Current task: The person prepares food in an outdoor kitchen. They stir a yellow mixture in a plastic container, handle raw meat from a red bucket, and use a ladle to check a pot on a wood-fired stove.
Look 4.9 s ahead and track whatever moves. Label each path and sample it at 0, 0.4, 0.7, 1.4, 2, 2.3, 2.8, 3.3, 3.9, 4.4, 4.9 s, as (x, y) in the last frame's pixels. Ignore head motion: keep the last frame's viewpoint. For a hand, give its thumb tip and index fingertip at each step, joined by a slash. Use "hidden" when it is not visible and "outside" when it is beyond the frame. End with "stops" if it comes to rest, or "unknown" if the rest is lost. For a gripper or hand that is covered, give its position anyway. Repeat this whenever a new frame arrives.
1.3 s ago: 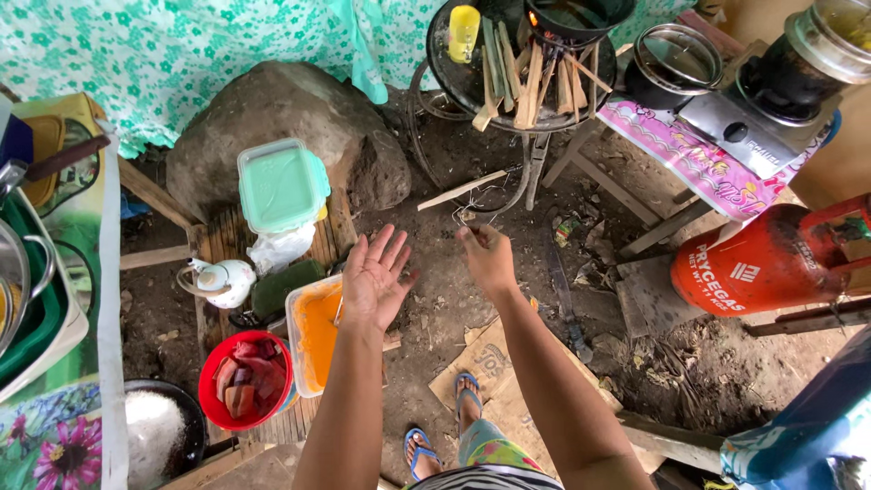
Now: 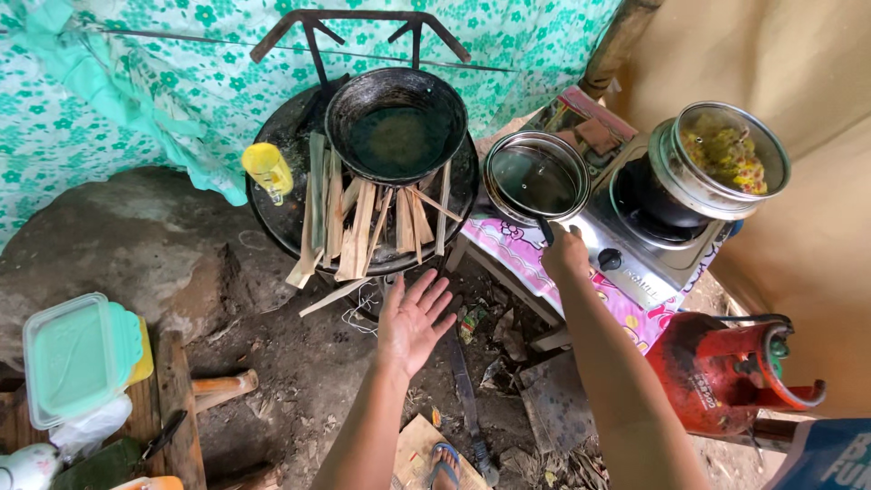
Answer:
black spatula with steel shaft: (535, 207) (532, 208) (542, 206) (558, 214) (342, 239) (67, 389) outside outside hidden hidden hidden
left hand: (398, 279)/(435, 272) (407, 268)/(442, 260) (418, 257)/(454, 249) (424, 243)/(460, 240) (403, 252)/(434, 247) (280, 300)/(297, 294) (12, 469)/(54, 439) outside outside outside outside
right hand: (549, 249)/(553, 223) (550, 238)/(550, 224) (569, 212)/(570, 200) (590, 201)/(592, 188) (480, 260)/(473, 251) (315, 336)/(311, 322) outside outside outside outside outside

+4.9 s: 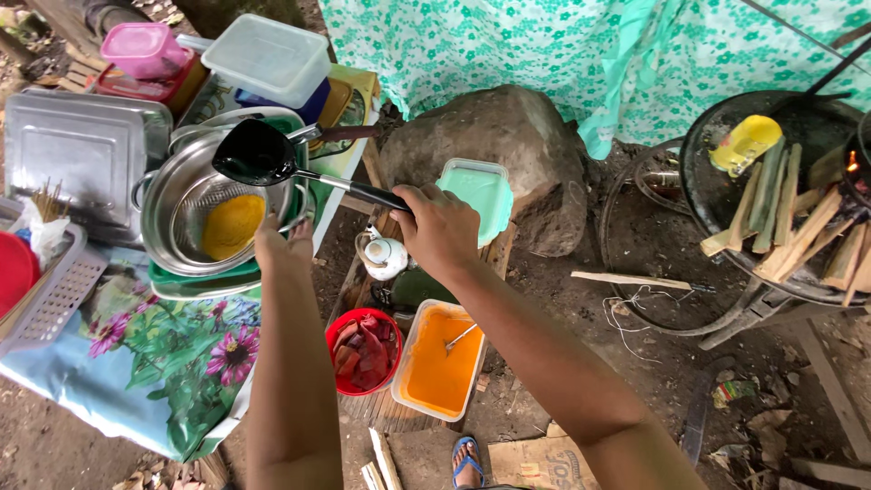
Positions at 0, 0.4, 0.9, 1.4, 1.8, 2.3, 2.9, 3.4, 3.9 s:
black spatula with steel shaft: (318, 177) (318, 172) (306, 179) (354, 165) (532, 185) (645, 264) (604, 273) (569, 260) (538, 198)
steel colander bowl with mesh strainer: (215, 200) (210, 204) (196, 200) (247, 186) (439, 205) (565, 248) (561, 238) (507, 227) (362, 192)
round yellow fritter: (233, 226) (224, 220) (209, 219) (250, 202) (454, 218) (561, 266) (542, 244) (510, 229) (471, 156)
left hand: (270, 216)/(279, 211) (255, 212)/(259, 212) (263, 217)/(263, 207) (332, 238)/(313, 218) (456, 263)/(444, 243) (535, 317)/(537, 303) (528, 303)/(533, 298) (496, 295)/(497, 279) (401, 259)/(393, 234)
right hand: (395, 213)/(398, 190) (396, 212)/(401, 191) (388, 216)/(394, 196) (438, 195)/(431, 175) (575, 206)/(570, 191) (719, 254)/(707, 251) (679, 307)/(675, 288) (640, 302)/(643, 281) (611, 254)/(620, 230)

